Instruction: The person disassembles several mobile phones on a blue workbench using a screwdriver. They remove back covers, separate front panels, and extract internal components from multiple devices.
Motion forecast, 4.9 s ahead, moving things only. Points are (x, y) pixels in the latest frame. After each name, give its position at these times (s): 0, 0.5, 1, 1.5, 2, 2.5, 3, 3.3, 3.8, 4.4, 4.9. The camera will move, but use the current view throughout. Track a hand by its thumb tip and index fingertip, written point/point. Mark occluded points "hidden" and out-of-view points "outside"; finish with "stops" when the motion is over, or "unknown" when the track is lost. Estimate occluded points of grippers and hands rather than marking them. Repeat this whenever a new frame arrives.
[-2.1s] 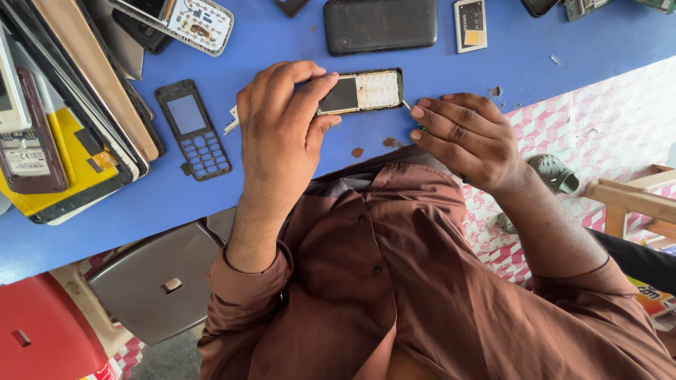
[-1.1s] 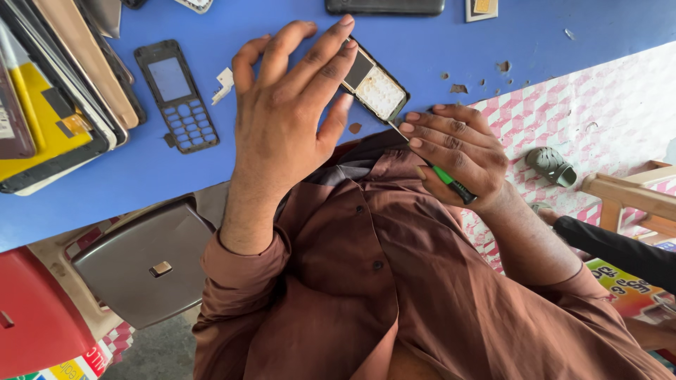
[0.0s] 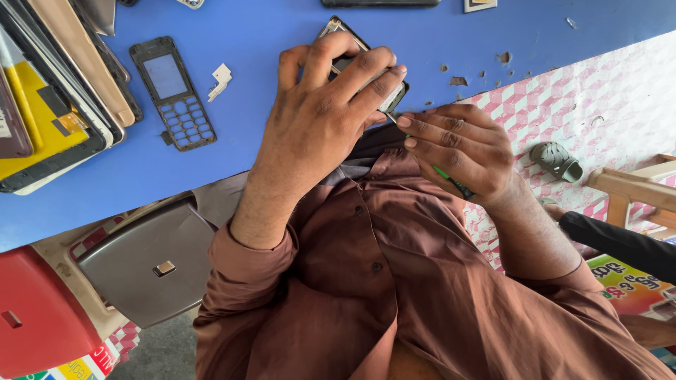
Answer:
green and black screwdriver: (434, 161) (423, 163) (424, 163) (416, 164) (442, 158) (421, 163) (413, 156) (420, 154) (442, 161) (431, 156) (433, 151)
left hand: (386, 114)/(393, 76) (380, 116)/(390, 77) (380, 122)/(392, 78) (381, 121)/(394, 76) (380, 121)/(392, 77) (381, 123)/(393, 75) (388, 113)/(394, 72) (385, 98)/(393, 75) (372, 96)/(391, 61) (368, 87)/(390, 56) (374, 93)/(391, 61)
right hand: (414, 139)/(415, 141) (403, 149)/(407, 144) (408, 145)/(409, 140) (406, 144)/(407, 145) (424, 148)/(416, 132) (399, 149)/(397, 142) (395, 138)/(396, 140) (398, 135)/(397, 136) (418, 140)/(416, 135) (409, 129)/(416, 121) (407, 128)/(409, 123)

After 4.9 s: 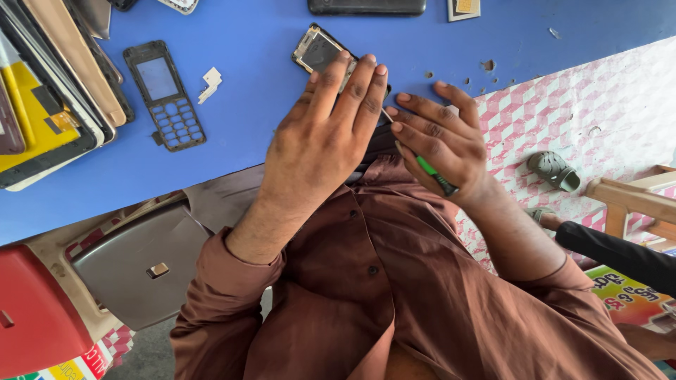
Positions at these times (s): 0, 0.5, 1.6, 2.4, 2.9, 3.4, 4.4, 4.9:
green and black screwdriver: (419, 157) (405, 157) (427, 150) (411, 147) (412, 150) (436, 132) (459, 103) (453, 56)
left hand: (361, 99)/(377, 69) (372, 125)/(365, 63) (363, 87)/(359, 69) (372, 97)/(359, 72) (372, 109)/(357, 95) (372, 107)/(355, 99) stops
right hand: (395, 134)/(396, 129) (385, 136)/(383, 133) (411, 128)/(397, 115) (392, 125)/(391, 117) (394, 125)/(391, 116) (408, 110)/(400, 103) (426, 79)/(421, 82) (414, 63)/(423, 44)

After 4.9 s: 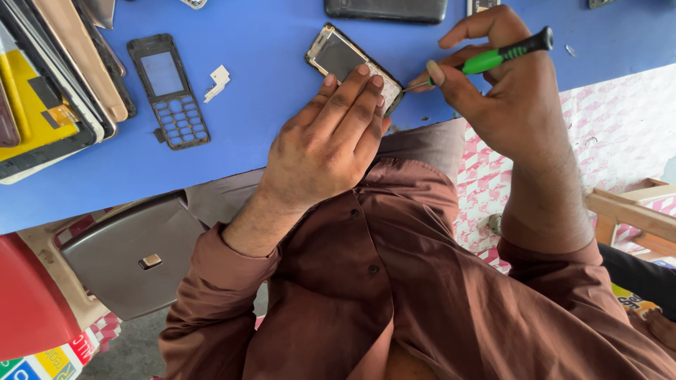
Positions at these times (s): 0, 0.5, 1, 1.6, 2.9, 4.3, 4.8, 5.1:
opened keypad phone body with white keypad membrane: (355, 72) (356, 70) (358, 73) (355, 72) (356, 75) (359, 74) (356, 86) (351, 91)
green and black screwdriver: (475, 65) (484, 86) (478, 90) (465, 125) (429, 164) (425, 145) stops
left hand: (387, 117)/(371, 106) (386, 117)/(370, 107) (386, 120)/(373, 106) (387, 113)/(370, 114) (377, 119)/(373, 117) (382, 118)/(374, 119) (357, 129)/(351, 39) (358, 123)/(358, 43)
right hand: (434, 70)/(446, 51) (440, 95)/(459, 83) (439, 102)/(456, 89) (426, 142)/(445, 113) (412, 146)/(413, 141) (419, 151)/(420, 120) (418, 142)/(421, 137) (419, 139)/(413, 136)

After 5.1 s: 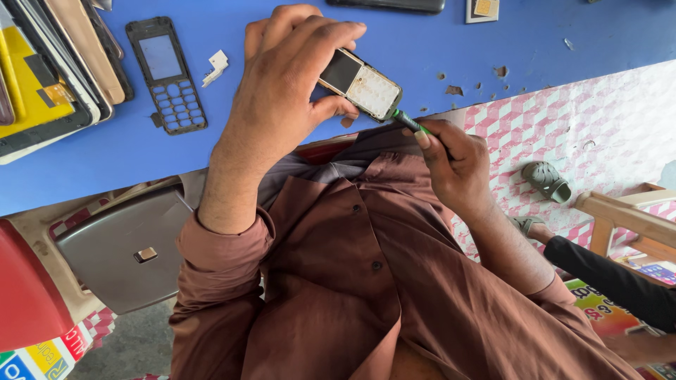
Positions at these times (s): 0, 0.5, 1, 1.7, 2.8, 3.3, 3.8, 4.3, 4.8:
green and black screwdriver: (427, 136) (437, 119) (434, 125) (431, 132) (430, 134) (431, 120) (430, 123) (435, 126) (427, 136)
left hand: (360, 113)/(362, 31) (357, 115)/(358, 62) (357, 118)/(358, 63) (357, 119)/(361, 60) (337, 103)/(348, 8) (337, 95)/(350, 12) (356, 110)/(361, 41) (352, 108)/(362, 47) (353, 117)/(365, 62)
right hand: (420, 133)/(415, 129) (430, 123)/(434, 109) (422, 126)/(432, 128) (422, 122)/(418, 137) (421, 125)/(420, 134) (423, 121)/(433, 113) (425, 127)/(434, 118) (431, 129)/(436, 123) (428, 134)/(422, 144)

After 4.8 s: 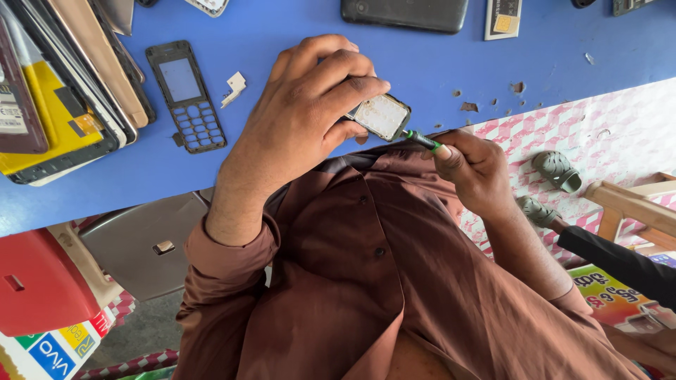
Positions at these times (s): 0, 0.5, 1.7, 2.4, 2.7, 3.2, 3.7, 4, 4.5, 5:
opened keypad phone body with white keypad membrane: (362, 104) (359, 96) (353, 76) (358, 63) (354, 60) (358, 92) (360, 95) (363, 95) (372, 91) (374, 92)
green and black screwdriver: (440, 149) (453, 148) (448, 94) (431, 134) (430, 121) (431, 116) (462, 87) (462, 85) (461, 82) (464, 79)
left hand: (368, 138)/(383, 87) (367, 127)/(377, 81) (361, 98)/(372, 76) (387, 118)/(324, 34) (368, 104)/(314, 34) (347, 124)/(330, 60) (348, 130)/(336, 77) (351, 130)/(338, 75) (355, 122)/(343, 74) (360, 124)/(347, 80)
right hand: (441, 149)/(435, 156) (452, 148)/(446, 151) (398, 102)/(389, 71) (383, 126)/(391, 89) (372, 122)/(379, 83) (384, 134)/(380, 94) (399, 100)/(406, 54) (401, 100)/(405, 54) (407, 99)/(414, 50) (413, 92)/(415, 51)

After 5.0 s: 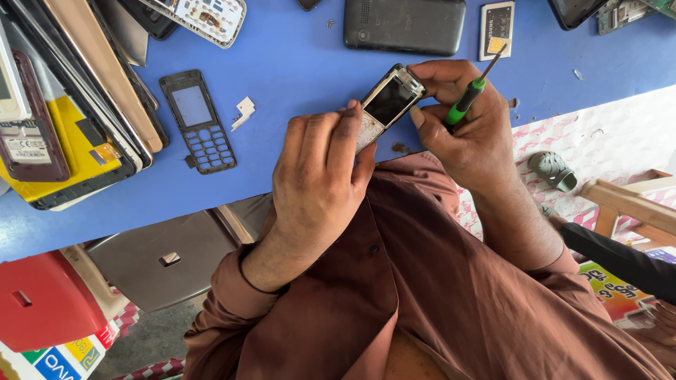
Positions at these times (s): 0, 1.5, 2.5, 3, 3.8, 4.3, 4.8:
opened keypad phone body with white keypad membrane: (378, 112) (365, 115) (371, 116) (372, 116) (376, 115) stops
green and black screwdriver: (468, 98) (612, 125) hidden hidden hidden hidden (614, 217)
left hand: (365, 143)/(353, 104) (355, 143)/(347, 104) (354, 147)/(349, 106) (356, 146)/(352, 107) (359, 154)/(346, 100) (347, 154)/(350, 114) (351, 152)/(352, 116)
right hand: (417, 110)/(419, 71) (659, 211)/(621, 117) outside outside outside outside (579, 238)/(618, 204)

